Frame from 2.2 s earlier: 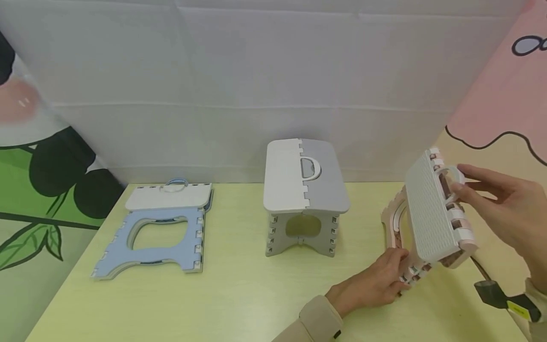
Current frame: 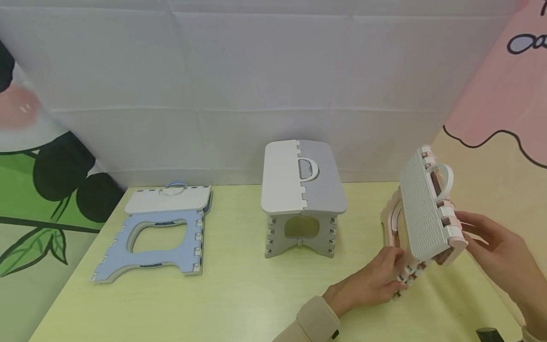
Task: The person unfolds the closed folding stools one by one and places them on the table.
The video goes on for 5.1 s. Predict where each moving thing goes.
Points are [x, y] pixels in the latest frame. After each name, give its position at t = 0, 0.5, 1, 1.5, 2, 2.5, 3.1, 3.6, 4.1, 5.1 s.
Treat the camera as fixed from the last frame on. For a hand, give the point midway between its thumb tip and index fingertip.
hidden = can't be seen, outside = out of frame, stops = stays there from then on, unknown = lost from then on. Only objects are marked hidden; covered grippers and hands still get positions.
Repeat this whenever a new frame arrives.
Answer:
right hand: [442, 223] [437, 235] [426, 251] [417, 256] [410, 262] [409, 264] [409, 269] [405, 266] [407, 268] [416, 270]

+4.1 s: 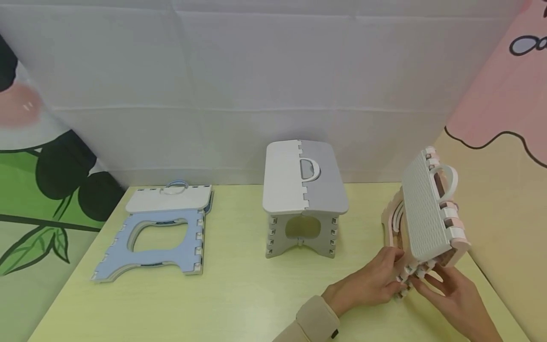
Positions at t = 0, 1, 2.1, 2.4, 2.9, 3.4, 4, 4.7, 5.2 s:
pink and white folding stool: [426, 219] [427, 223] [427, 226] [427, 227] [427, 228] [428, 229] [429, 231] stops
left hand: [396, 267] [390, 266] [384, 264] [383, 264] [383, 264] stops
right hand: [408, 269] [417, 271] [425, 270] [428, 271] [436, 270] [438, 270] [441, 273] [444, 275] [445, 276]

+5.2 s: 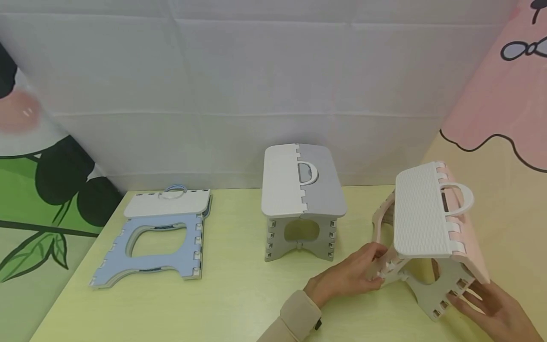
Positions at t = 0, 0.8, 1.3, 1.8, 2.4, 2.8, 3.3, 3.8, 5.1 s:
left hand: [377, 264] [377, 265] [376, 265] [374, 263] [374, 263] [370, 260] [366, 250] [370, 244] [404, 250]
right hand: [442, 277] [444, 278] [445, 280] [446, 280] [444, 280] [447, 285] [462, 282] [475, 271] [480, 256]

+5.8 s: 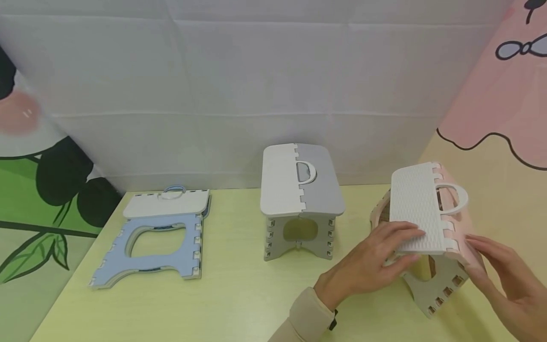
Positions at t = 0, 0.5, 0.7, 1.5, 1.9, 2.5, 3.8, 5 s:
right hand: [461, 254] [459, 254] [460, 253] [461, 253] [462, 253] [459, 254] [456, 255] [450, 255]

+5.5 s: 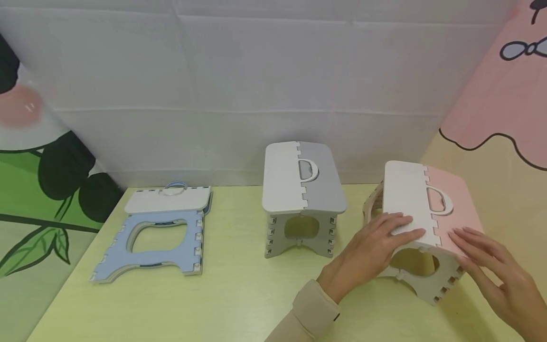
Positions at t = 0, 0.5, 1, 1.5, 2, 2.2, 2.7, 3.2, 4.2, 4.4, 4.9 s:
pink and white folding stool: [422, 226] [420, 221] [417, 216] [415, 212] [413, 208] [412, 207] [410, 204] stops
left hand: [400, 236] [400, 231] [398, 225] [397, 220] [396, 216] [395, 215] [394, 212] [392, 209] [395, 211] [394, 213] [391, 221]
right hand: [449, 250] [447, 243] [444, 238] [442, 233] [439, 227] [439, 224] [435, 221] [434, 218] [431, 222] [430, 224] [424, 231]

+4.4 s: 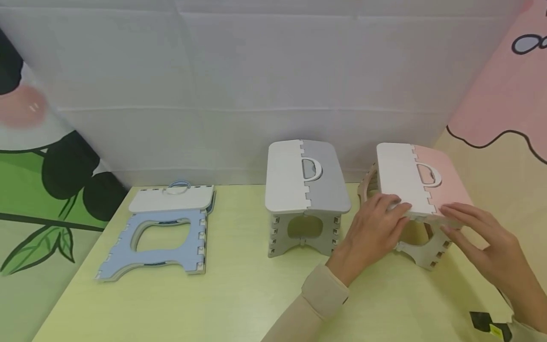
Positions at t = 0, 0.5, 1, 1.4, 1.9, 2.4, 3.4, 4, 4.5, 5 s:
left hand: [400, 213] [397, 221] [386, 227] [375, 234] [360, 242] [345, 251] [314, 258] [296, 259] [284, 263] [269, 262]
right hand: [437, 224] [431, 232] [418, 241] [404, 247] [386, 253] [370, 260] [342, 265] [332, 266] [324, 266] [311, 269]

